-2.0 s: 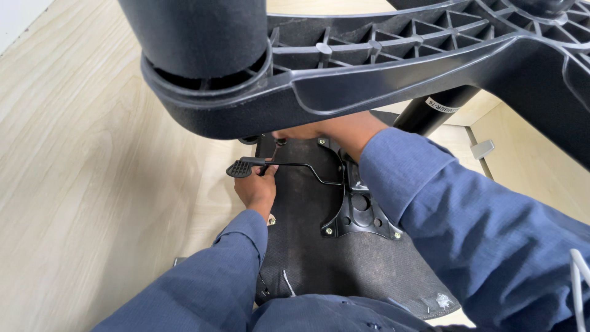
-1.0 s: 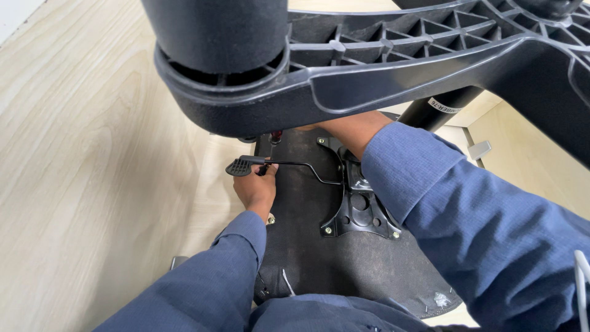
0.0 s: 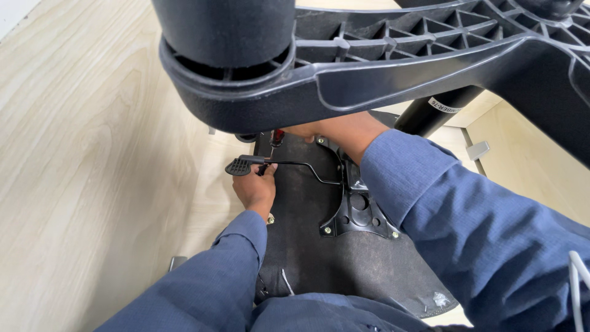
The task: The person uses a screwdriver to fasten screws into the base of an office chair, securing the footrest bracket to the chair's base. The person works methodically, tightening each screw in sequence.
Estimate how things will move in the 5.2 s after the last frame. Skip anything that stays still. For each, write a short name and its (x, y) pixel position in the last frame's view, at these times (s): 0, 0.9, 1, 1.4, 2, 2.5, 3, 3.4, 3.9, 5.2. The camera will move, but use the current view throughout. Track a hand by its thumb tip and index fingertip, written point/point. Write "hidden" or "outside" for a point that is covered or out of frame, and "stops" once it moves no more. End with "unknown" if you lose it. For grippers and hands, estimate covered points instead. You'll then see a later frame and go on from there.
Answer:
right hand: (273, 112)/(281, 111) (272, 121)/(271, 110) (268, 118)/(266, 104) (275, 114)/(277, 110) (294, 119)/(288, 115) (257, 110)/(263, 108) (266, 107)/(270, 108) (270, 115)/(274, 113) (266, 111)/(267, 107) (292, 113)/(292, 100)

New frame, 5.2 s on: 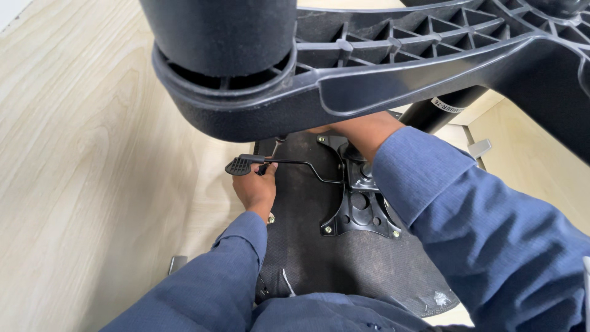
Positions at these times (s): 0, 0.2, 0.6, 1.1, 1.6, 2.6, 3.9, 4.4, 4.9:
right hand: (294, 112)/(294, 100) (310, 95)/(310, 96) (270, 108)/(273, 103) (269, 110)/(264, 100) (274, 113)/(272, 103) (267, 113)/(269, 106) (270, 114)/(271, 101) (272, 112)/(277, 113) (275, 106)/(279, 101)

